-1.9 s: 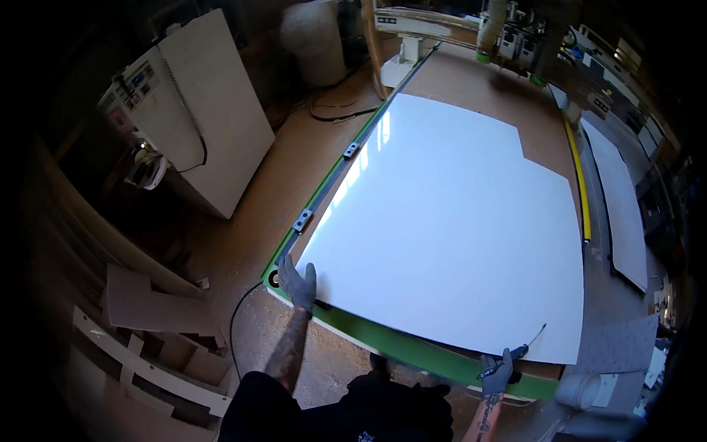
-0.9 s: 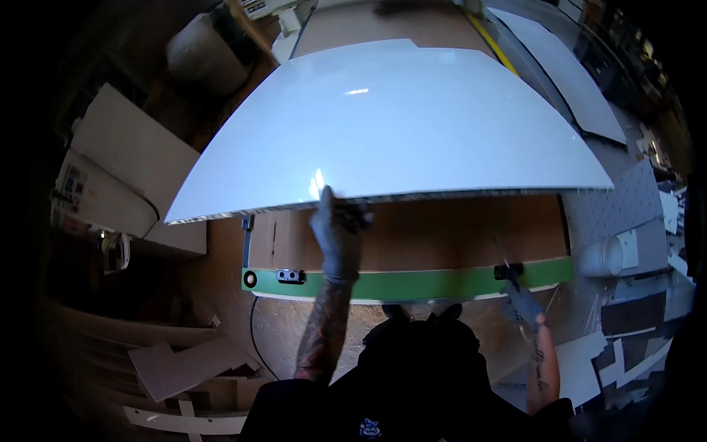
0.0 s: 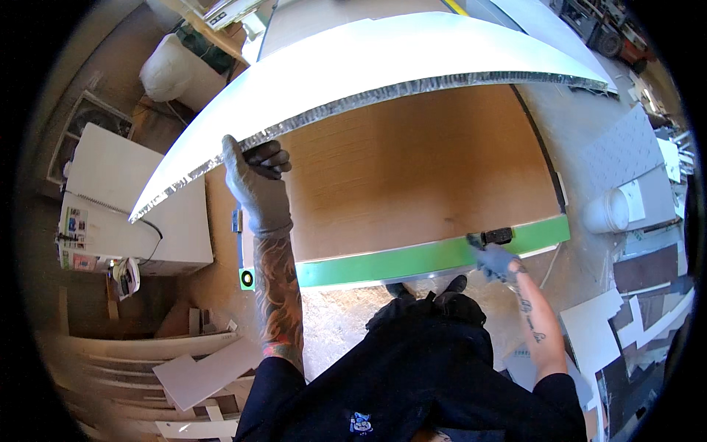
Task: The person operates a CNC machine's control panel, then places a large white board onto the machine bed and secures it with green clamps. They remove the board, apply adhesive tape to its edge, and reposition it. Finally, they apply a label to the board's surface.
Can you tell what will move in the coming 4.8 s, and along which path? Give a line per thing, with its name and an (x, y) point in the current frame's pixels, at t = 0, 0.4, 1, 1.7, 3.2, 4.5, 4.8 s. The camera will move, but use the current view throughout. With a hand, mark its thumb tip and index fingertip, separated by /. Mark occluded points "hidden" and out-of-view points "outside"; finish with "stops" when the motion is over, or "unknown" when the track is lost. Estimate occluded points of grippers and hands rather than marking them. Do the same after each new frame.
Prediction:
large white honeycomb panel: (359, 64) (340, 65) (376, 38) (318, 25) (262, 35) (298, 29) (297, 63)
air blow gun with hose: (476, 243) (489, 165) (482, 162) (489, 170) (377, 89) (332, 68) (384, 198)
left hand: (228, 142)/(257, 140) (223, 129)/(261, 126) (220, 104)/(254, 103) (195, 76)/(228, 74) (202, 46)/(235, 67) (195, 60)/(221, 68) (247, 72)/(263, 100)
right hand: (471, 250)/(483, 269) (479, 172)/(483, 192) (479, 181)/(491, 173) (485, 165)/(483, 170) (381, 102)/(380, 105) (347, 88)/(344, 87) (400, 200)/(399, 208)

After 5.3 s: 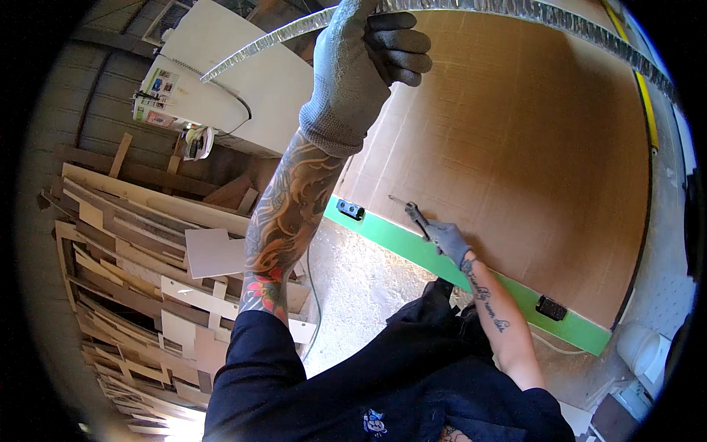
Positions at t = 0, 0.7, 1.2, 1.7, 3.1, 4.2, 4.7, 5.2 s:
large white honeycomb panel: (486, 6) (489, 20) (573, 24) (595, 33) outside outside (604, 18) (602, 49)
air blow gun with hose: (416, 215) (558, 184) (568, 246) (578, 154) (607, 201) (603, 98) (586, 129) (575, 263)
left hand: outside/(399, 31) outside/(408, 25) outside/(392, 20) outside/(382, 22) outside outside outside (385, 66)/(366, 18)
right hand: (427, 227)/(422, 230) (549, 202)/(541, 201) (557, 266)/(562, 260) (573, 170)/(575, 167) (594, 220)/(601, 215) (602, 121)/(603, 118) (584, 144)/(588, 142) (559, 281)/(570, 276)

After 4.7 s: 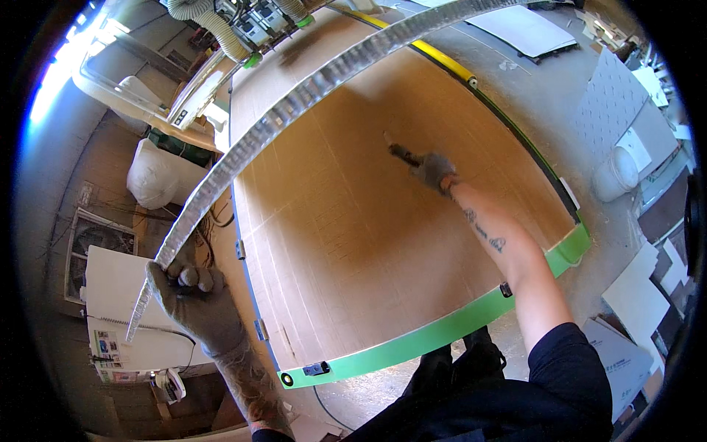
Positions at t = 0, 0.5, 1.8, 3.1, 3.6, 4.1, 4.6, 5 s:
large white honeycomb panel: (309, 91) (329, 113) (309, 204) (327, 226) (340, 230) (340, 237) (338, 240) (327, 247)
air blow gun with hose: (403, 155) (494, 239) (509, 219) (538, 207) (546, 211) (545, 210) (519, 188) (524, 187)
left hand: (149, 274)/(172, 277) (224, 303)/(191, 279) (259, 325)/(283, 328) (373, 325)/(389, 327) (371, 332)/(387, 334) (371, 336)/(385, 342) (361, 343)/(371, 350) (285, 361)/(277, 365)
right hand: (412, 168)/(414, 160) (497, 264)/(501, 251) (514, 238)/(510, 238) (575, 249)/(570, 237) (546, 221)/(550, 224) (544, 220)/(550, 215) (520, 204)/(526, 196) (542, 230)/(549, 223)

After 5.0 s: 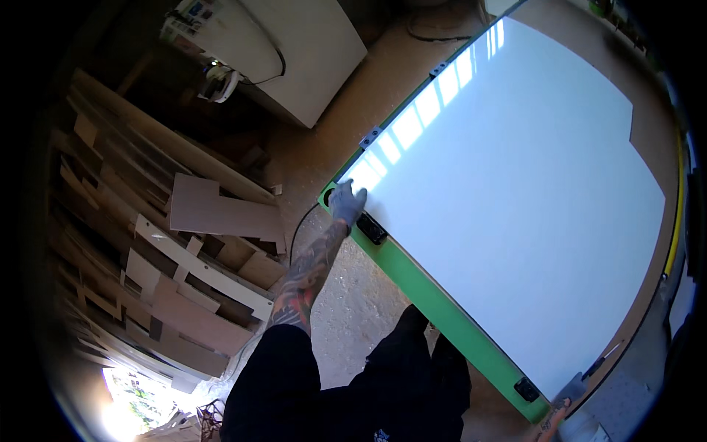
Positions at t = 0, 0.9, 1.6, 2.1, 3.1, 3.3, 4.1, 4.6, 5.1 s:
large white honeycomb panel: (519, 188) (507, 189) (528, 190) (560, 217) (505, 189) stops
left hand: (364, 191)/(350, 181) (356, 177)/(347, 171) (354, 179)/(343, 170) (491, 291)/(500, 262) (318, 303)/(321, 290) (264, 286)/(266, 277) (258, 180)/(264, 177) (377, 131)/(394, 125) (414, 147)/(436, 139)
right hand: (561, 394)/(564, 397) (548, 404)/(551, 406) (573, 371)/(575, 372) (576, 378)/(575, 377) (458, 309)/(476, 303) (399, 261)/(417, 254) (386, 141)/(407, 139) (399, 176)/(417, 181) (394, 173)/(412, 179)

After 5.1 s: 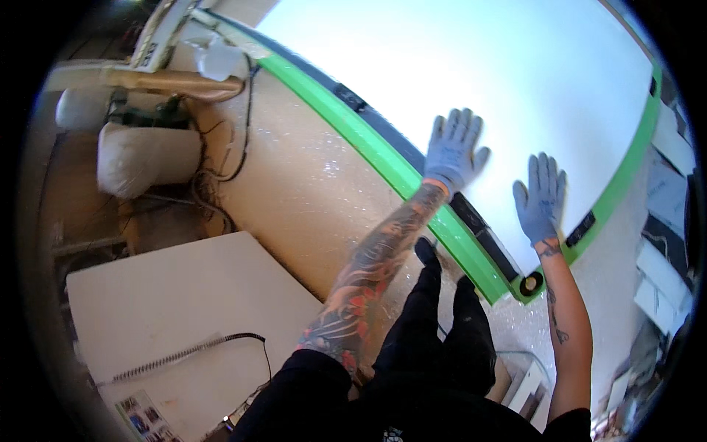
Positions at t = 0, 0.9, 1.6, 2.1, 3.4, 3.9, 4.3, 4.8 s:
large white honeycomb panel: (497, 83) (497, 83) (497, 83) (497, 83) (503, 46) (490, 36) (486, 28) outside
left hand: (487, 148)/(477, 115) (463, 86)/(448, 60) (503, 192)/(479, 158) (524, 222)/(506, 197) (500, 232)/(489, 253) (504, 240)/(490, 255) (508, 231)/(487, 236) (577, 287)/(563, 283)
right hand: (520, 183)/(535, 157) (524, 191)/(543, 162) (566, 309)/(566, 300) (617, 318)/(615, 311) (624, 43)/(623, 39) (616, 34)/(619, 27) (612, 41)/(614, 31) (592, 164)/(582, 127)

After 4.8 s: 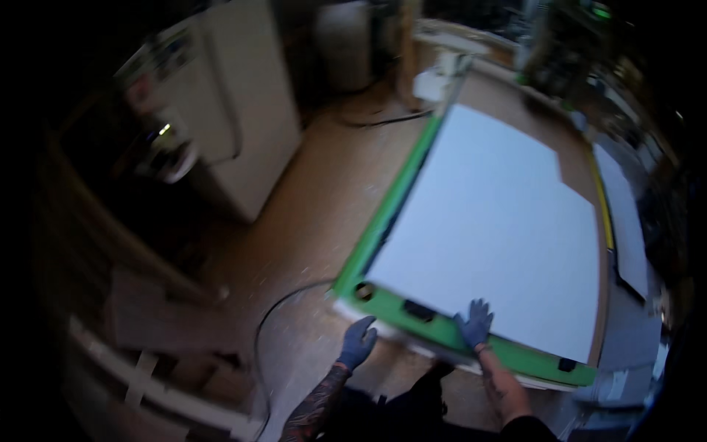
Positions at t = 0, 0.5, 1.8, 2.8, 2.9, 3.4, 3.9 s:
black computer mouse: hidden (152, 163) (137, 152) stops
left hand: (375, 331)/(372, 320) (224, 362)/(226, 357) (168, 248)/(170, 251) (172, 252)/(176, 257) stops
right hand: (459, 312)/(478, 298) (358, 277)/(369, 272) (163, 163)/(165, 154) stops

